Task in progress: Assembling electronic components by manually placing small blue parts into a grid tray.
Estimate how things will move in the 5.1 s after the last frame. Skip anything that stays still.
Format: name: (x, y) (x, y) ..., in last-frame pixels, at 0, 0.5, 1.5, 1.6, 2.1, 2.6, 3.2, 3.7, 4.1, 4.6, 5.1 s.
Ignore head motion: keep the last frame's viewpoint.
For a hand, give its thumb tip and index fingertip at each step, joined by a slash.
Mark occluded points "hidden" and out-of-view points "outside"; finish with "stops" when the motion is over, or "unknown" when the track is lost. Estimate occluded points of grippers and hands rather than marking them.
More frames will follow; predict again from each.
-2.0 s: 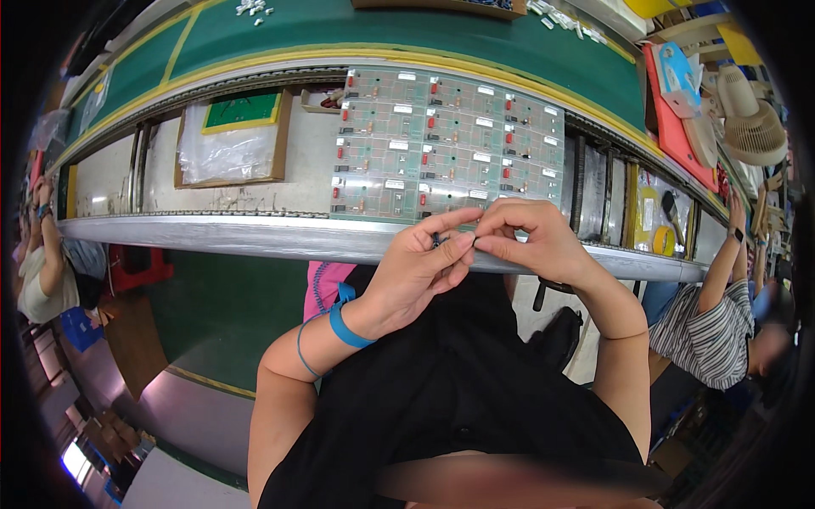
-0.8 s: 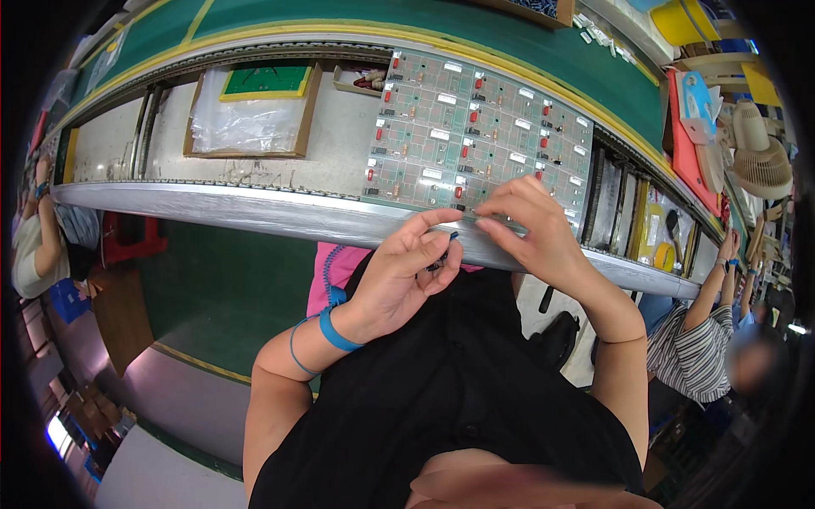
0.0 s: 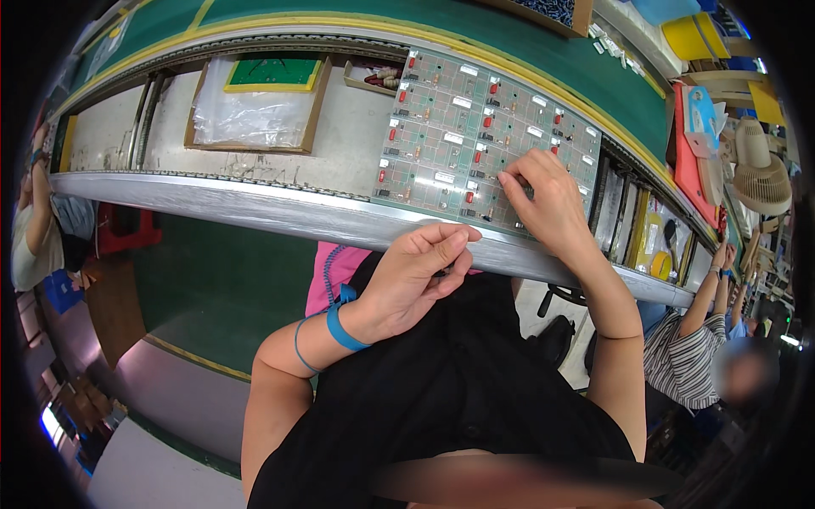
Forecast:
green circuit board panel: (490, 143) (490, 143) (490, 143) (490, 143) (490, 143) (490, 143) (490, 143) (490, 143) (526, 150) stops
handful of blue capacitors: (452, 260) (446, 260) (460, 249) (463, 246) hidden hidden (452, 238) (451, 228) (461, 226) (460, 224) (455, 229)
small blue capacitor: hidden hidden hidden hidden hidden (473, 206) (512, 110) (508, 109) hidden hidden hidden
small blue capacitor: hidden hidden hidden hidden hidden hidden hidden hidden (467, 204) (485, 147) (478, 95)
left hand: (460, 233)/(479, 234) (451, 224)/(473, 222) (473, 214)/(496, 210) (470, 210)/(492, 215) (456, 195)/(476, 206) (462, 187)/(478, 190) (466, 198)/(486, 195) (446, 179)/(489, 188) (458, 179)/(494, 187) (466, 183)/(498, 179) (469, 200)/(490, 183)
right hand: (506, 180)/(515, 178) (503, 183)/(514, 181) (518, 149)/(520, 145) (518, 147)/(519, 143) (516, 148)/(519, 144) (483, 216)/(481, 203) (523, 116)/(521, 107) (520, 115)/(519, 109) (542, 150)/(540, 132) (497, 150)/(499, 138) (491, 97)/(494, 91)

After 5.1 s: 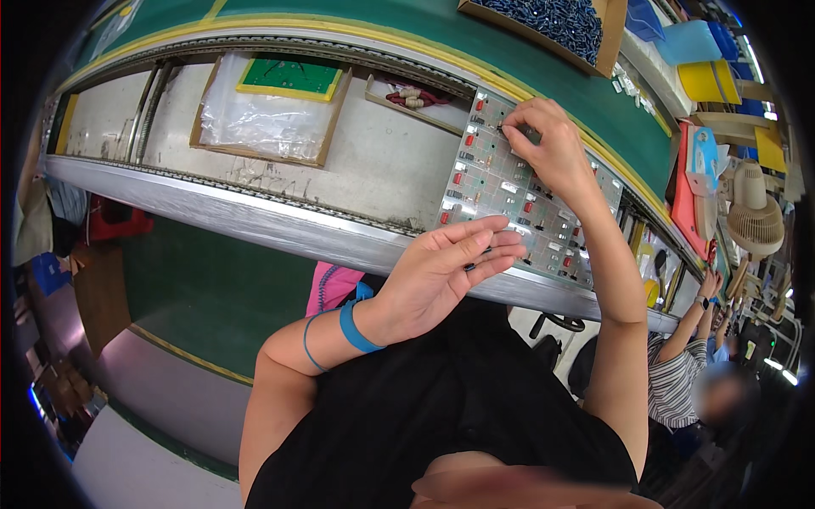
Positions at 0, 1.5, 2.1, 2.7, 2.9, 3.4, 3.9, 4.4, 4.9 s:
handful of blue capacitors: (471, 263) (470, 287) (460, 278) (462, 273) (460, 277) (463, 289) (462, 282) (461, 292) hidden
small blue capacitor: hidden hidden hidden (470, 248) (485, 217) (478, 200) stops
small blue capacitor: hidden hidden hidden hidden hidden hidden (471, 259) (474, 266) (466, 235)
left hand: (488, 238)/(507, 221) (472, 254)/(495, 257) (467, 243)/(496, 250) (460, 235)/(487, 224) (461, 247)/(487, 236) (467, 258)/(494, 255) (461, 247)/(489, 249) (461, 258)/(491, 258) (462, 280)/(476, 308)
right hand: (513, 131)/(516, 125) (500, 172)/(505, 163) (497, 166)/(505, 162) (485, 257)/(485, 239) (498, 224)/(501, 211) (492, 205)/(494, 193) (491, 217)/(491, 203) (491, 273)/(492, 259) (480, 241)/(484, 232)

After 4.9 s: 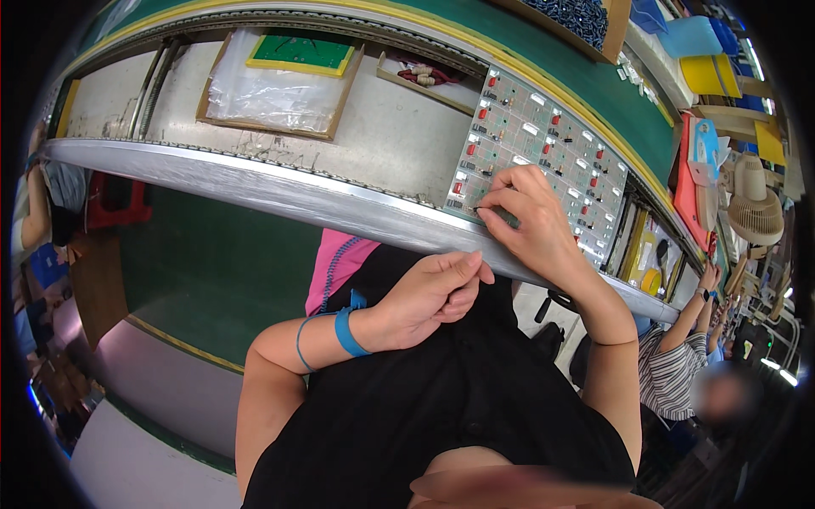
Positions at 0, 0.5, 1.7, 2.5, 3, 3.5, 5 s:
handful of blue capacitors: hidden hidden hidden hidden (518, 142) (490, 133) (493, 127)
left hand: (474, 252)/(488, 282) (487, 372)/(507, 365) (560, 500)/(579, 483) (588, 205)/(589, 218) (535, 100)/(550, 129) (502, 99)/(517, 119) (503, 96)/(522, 120)
right hand: (490, 216)/(494, 206) (483, 220)/(483, 207) (571, 248)/(574, 238) (610, 213)/(610, 204) (599, 105)/(596, 96) (547, 8)/outside (560, 48)/(553, 40)

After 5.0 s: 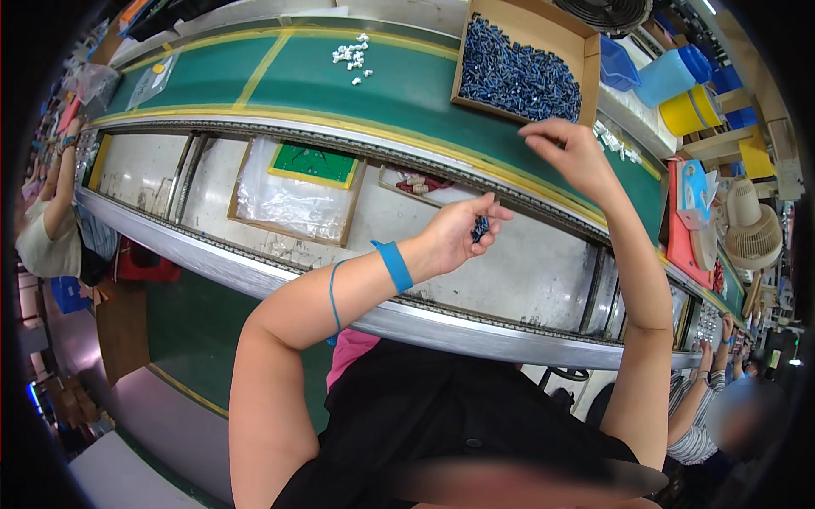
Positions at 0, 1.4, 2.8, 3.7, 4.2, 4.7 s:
handful of blue capacitors: (480, 228) (497, 242) (489, 270) (481, 267) (483, 264) (491, 259)
small blue capacitor: hidden (530, 227) (521, 258) (512, 255) (518, 251) (527, 250)
left hand: (486, 197)/(505, 218) (526, 217)/(522, 234) (517, 249)/(516, 266) (511, 254)/(504, 261) (515, 252)/(508, 258) (520, 250)/(518, 257)
right hand: (532, 144)/(526, 136) (538, 240)/(538, 225) (527, 264)/(523, 255) (515, 262)/(512, 254) (521, 257)/(519, 250) (531, 252)/(530, 247)

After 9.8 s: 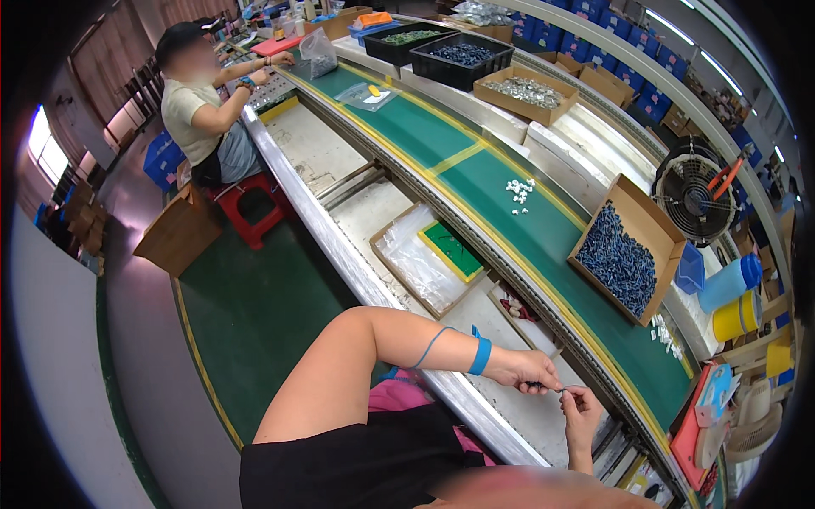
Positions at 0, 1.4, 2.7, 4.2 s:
handful of blue capacitors: (535, 384) (538, 375) (539, 371) (541, 368)
left hand: (560, 386)/(555, 391) (559, 374)/(563, 380) (560, 368)/(564, 374) (563, 360)/(565, 368)

